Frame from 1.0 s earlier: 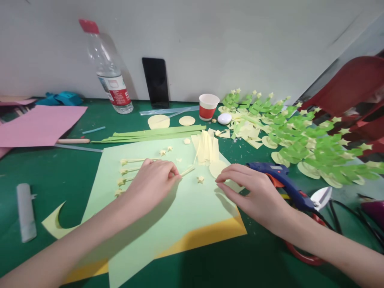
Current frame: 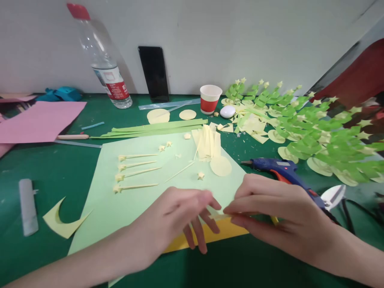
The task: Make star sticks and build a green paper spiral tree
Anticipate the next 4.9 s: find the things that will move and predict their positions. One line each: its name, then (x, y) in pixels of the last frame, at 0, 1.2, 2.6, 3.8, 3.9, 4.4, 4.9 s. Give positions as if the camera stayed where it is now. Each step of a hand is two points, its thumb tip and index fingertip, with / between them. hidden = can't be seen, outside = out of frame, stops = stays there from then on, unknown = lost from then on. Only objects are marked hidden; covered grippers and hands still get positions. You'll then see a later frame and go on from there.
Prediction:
thin yellow paper stick: (221, 217) (235, 196) (216, 217) (211, 217) (211, 217) (213, 210) (210, 215)
left hand: (208, 194)/(225, 214) (207, 201)/(214, 241) (218, 221)/(228, 244) (214, 220)/(221, 241) (215, 220)/(221, 242) (213, 213)/(218, 230) (219, 209)/(222, 225)
right hand: (230, 211)/(226, 224) (259, 179)/(266, 191) (235, 207)/(234, 220) (234, 208)/(228, 222) (231, 209)/(227, 221) (230, 210)/(231, 219) (281, 176)/(274, 171)

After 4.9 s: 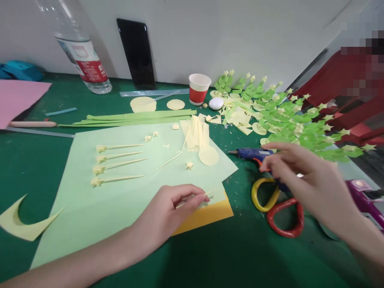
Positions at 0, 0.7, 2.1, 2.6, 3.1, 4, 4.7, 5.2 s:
small yellow paper star: (189, 166) (189, 166) (189, 166) (189, 166) (189, 166) (185, 165) (210, 173) (209, 177)
thin yellow paper stick: (198, 202) (200, 192) hidden (197, 197) (197, 196) (198, 198) (197, 187) (200, 191)
blue hot glue gun: (259, 157) (287, 145) hidden hidden hidden hidden (261, 161) (261, 161)
left hand: (207, 195)/(209, 211) (202, 191)/(211, 202) unknown
right hand: (263, 162)/(257, 158) (283, 162)/(288, 160) unknown

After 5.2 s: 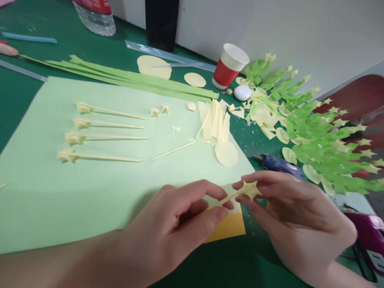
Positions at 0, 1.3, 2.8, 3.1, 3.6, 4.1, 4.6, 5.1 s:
small yellow paper star: (250, 190) (249, 191) (244, 190) (235, 177) (207, 150) outside (99, 103) (95, 104)
thin yellow paper stick: (222, 202) (223, 205) (220, 202) (211, 191) (206, 175) (82, 9) (124, 107) (123, 109)
left hand: (224, 208)/(227, 213) (222, 212)/(223, 222) (226, 209)/(222, 234) (221, 197)/(216, 217) (206, 177)/(206, 210) (219, 213)/(227, 225) (210, 224)/(229, 237) (207, 226)/(230, 233)
right hand: (243, 201)/(256, 195) (243, 202)/(258, 202) (242, 196)/(254, 190) (238, 195)/(251, 189) (208, 187)/(206, 188) (73, 0)/(80, 24) (102, 96)/(113, 95) (103, 103)/(113, 101)

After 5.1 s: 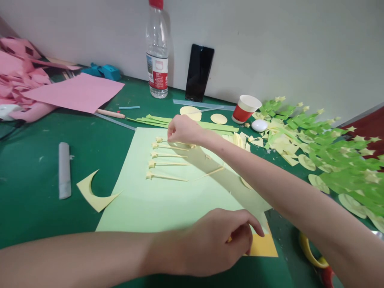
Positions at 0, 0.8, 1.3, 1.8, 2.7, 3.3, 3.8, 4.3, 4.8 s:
small yellow paper star: hidden hidden hidden hidden hidden (204, 141) (231, 183) (239, 183) (239, 183)
thin yellow paper stick: (211, 173) (211, 173) (211, 173) (211, 173) (211, 173) (211, 173) (225, 188) (243, 208) (267, 234)
left hand: (243, 231)/(262, 241) (243, 232)/(263, 244) (248, 230)/(263, 245) (249, 228)/(262, 245) (250, 230)/(261, 246) (250, 231)/(260, 247) (221, 181)/(220, 184) unknown
right hand: (165, 140)/(168, 138) (169, 139)/(167, 140) (197, 141)/(194, 139) (179, 139)/(180, 135) (177, 133)/(180, 131) (201, 144)/(202, 141) (234, 187)/(227, 181) (284, 181)/(269, 184) (264, 220)/(258, 227)

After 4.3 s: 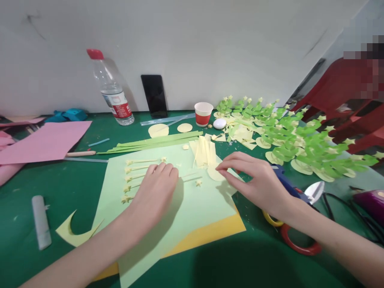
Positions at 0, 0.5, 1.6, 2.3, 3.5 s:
thin yellow paper stick: (206, 202) (225, 217) (233, 196) (216, 202) (210, 202)
right hand: (222, 171)/(216, 176) (217, 206)/(215, 214) (238, 183)/(240, 190) (231, 191)/(229, 203) (227, 189)/(224, 199)

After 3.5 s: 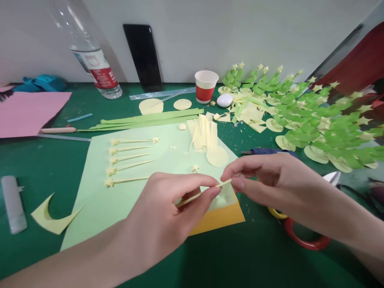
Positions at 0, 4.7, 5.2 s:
left hand: (218, 189)/(215, 202) (214, 191)/(222, 210) (212, 193)/(223, 208)

